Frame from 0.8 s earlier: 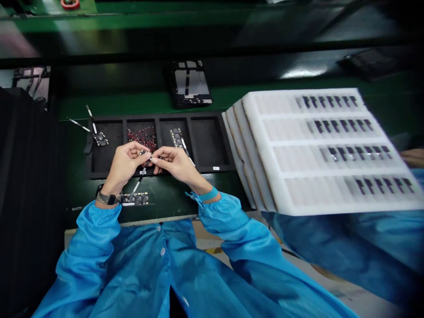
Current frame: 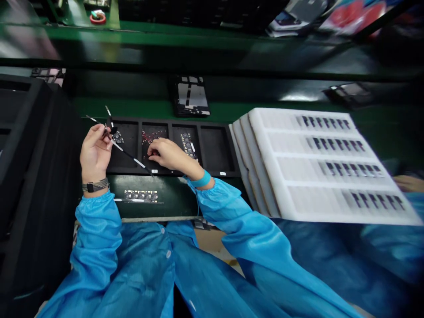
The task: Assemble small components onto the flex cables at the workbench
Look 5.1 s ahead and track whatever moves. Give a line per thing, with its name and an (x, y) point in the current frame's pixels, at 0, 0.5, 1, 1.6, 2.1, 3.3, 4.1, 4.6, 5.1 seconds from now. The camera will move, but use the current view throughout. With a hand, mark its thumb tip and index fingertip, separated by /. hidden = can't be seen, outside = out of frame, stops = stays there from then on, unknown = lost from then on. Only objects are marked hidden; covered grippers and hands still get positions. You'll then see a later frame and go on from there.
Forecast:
small circuit board with flex cable: (114, 141) (114, 139) (117, 139) (117, 133) (123, 128) (154, 144) (156, 150) stops
left hand: (105, 124)/(102, 130) (108, 126)/(104, 131) (112, 128)/(107, 131) (111, 128)/(108, 126) (116, 128)/(112, 125) (155, 144)/(144, 144) (159, 153)/(149, 143) stops
right hand: (150, 157)/(149, 157) (153, 154)/(152, 156) (147, 136)/(146, 137) (163, 138)/(161, 139) (168, 136)/(164, 139) (155, 151)/(154, 154) (156, 157)/(156, 160) stops

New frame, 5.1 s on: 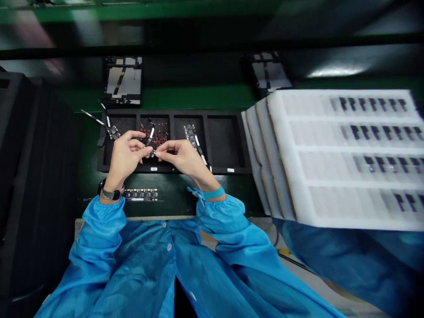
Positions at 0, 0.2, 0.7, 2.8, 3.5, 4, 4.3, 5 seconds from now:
small circuit board with flex cable: (151, 149) (151, 148) (152, 141) (96, 86) stops
small circuit board with flex cable: hidden hidden hidden hidden hidden (152, 180) (151, 169) (161, 160)
left hand: (156, 150)/(146, 138) (158, 148)/(145, 137) (148, 135)/(139, 133) (152, 196)/(155, 189) (155, 194)/(154, 196) (160, 185)/(158, 175) (162, 174)/(159, 161) (174, 152)/(161, 148)
right hand: (153, 155)/(155, 156) (152, 152)/(155, 154) (160, 145)/(160, 144) unknown

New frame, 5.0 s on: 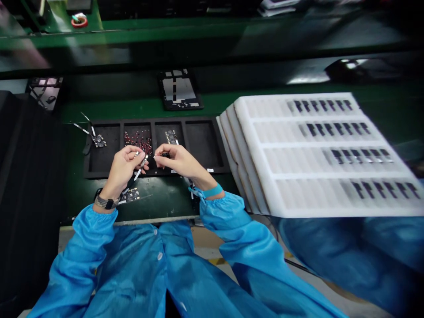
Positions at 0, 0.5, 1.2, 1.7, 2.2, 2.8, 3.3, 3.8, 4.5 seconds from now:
small circuit board with flex cable: (141, 163) (142, 160) (151, 161) (152, 161) (151, 161) (151, 163) (147, 162) (94, 141) (80, 137)
left hand: (151, 155)/(142, 153) (148, 152)/(148, 145) (153, 156)/(148, 150) (156, 156)/(151, 153) (157, 159)/(151, 155) (158, 160)/(152, 156) (150, 157)/(144, 155) (84, 132)/(80, 131) (73, 133)/(68, 134)
right hand: (152, 159)/(156, 160) (157, 156)/(160, 155) (153, 158)/(159, 158) (151, 161)/(158, 162) (150, 163)/(156, 163) (152, 165)/(156, 164) (148, 156)/(161, 157) (144, 154)/(142, 152) (138, 150)/(136, 153)

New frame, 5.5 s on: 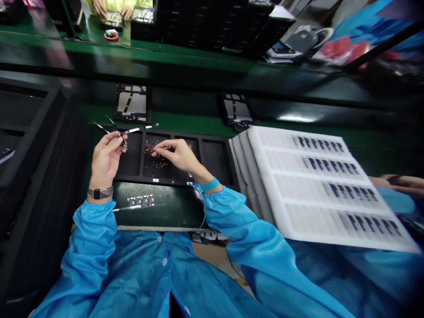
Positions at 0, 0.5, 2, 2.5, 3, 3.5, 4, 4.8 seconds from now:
small circuit board with flex cable: (124, 139) (150, 151) (113, 103) (113, 108) (127, 104) stops
small circuit board with flex cable: hidden hidden hidden hidden hidden (147, 199) (146, 197) (164, 176)
left hand: (124, 138)/(118, 135) (150, 147)/(142, 143) (115, 95)/(115, 91) (116, 105)/(114, 104) (149, 205)/(152, 197) (149, 205)/(152, 200) (151, 202)/(152, 204) (172, 171)/(162, 167)
right hand: (154, 149)/(153, 152) (152, 154)/(152, 159) (193, 156)/(189, 147) (204, 157)/(198, 157) (188, 159)/(186, 160) (171, 164)/(170, 167) (170, 165)/(170, 168) (167, 176)/(168, 179)

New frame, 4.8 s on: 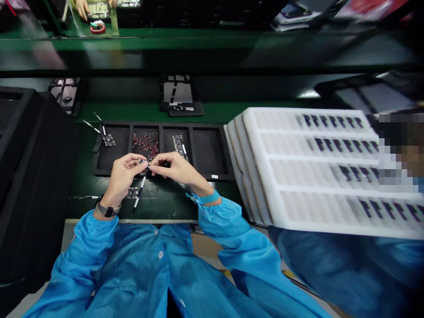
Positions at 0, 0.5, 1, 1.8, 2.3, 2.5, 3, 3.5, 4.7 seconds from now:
small circuit board with flex cable: (146, 170) (146, 171) (145, 173) (139, 166) (112, 149) (110, 150) (111, 151) (108, 145) (133, 149)
left hand: (152, 164)/(146, 160) (152, 166)/(146, 162) (153, 167)/(146, 164) (143, 162)/(136, 160) (110, 142)/(109, 139) (109, 143)/(108, 140) (110, 144)/(110, 141) (108, 145)/(107, 137) (133, 149)/(126, 148)
right hand: (146, 169)/(151, 172) (149, 171)/(152, 174) (149, 171)/(150, 173) (149, 164)/(149, 163) (147, 155)/(143, 155) (149, 155)/(143, 157) (146, 153)/(145, 156) (140, 150)/(139, 153) (144, 154)/(146, 156)

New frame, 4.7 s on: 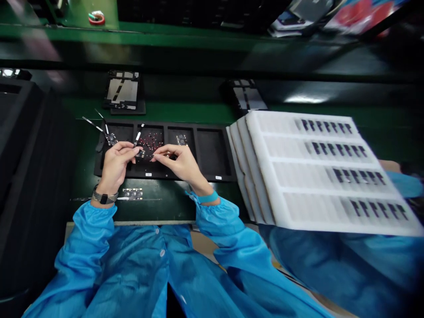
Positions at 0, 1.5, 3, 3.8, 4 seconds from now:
small circuit board with flex cable: (139, 149) (149, 157) (152, 159) (152, 161) (138, 129)
left hand: (141, 150)/(131, 147) (152, 153)/(143, 151) (154, 156)/(145, 153) (156, 159)/(146, 156) (134, 120)/(131, 118)
right hand: (152, 155)/(153, 157) (150, 159)/(153, 163) (153, 162)/(154, 166) (152, 164)/(154, 165) (166, 152)/(165, 148)

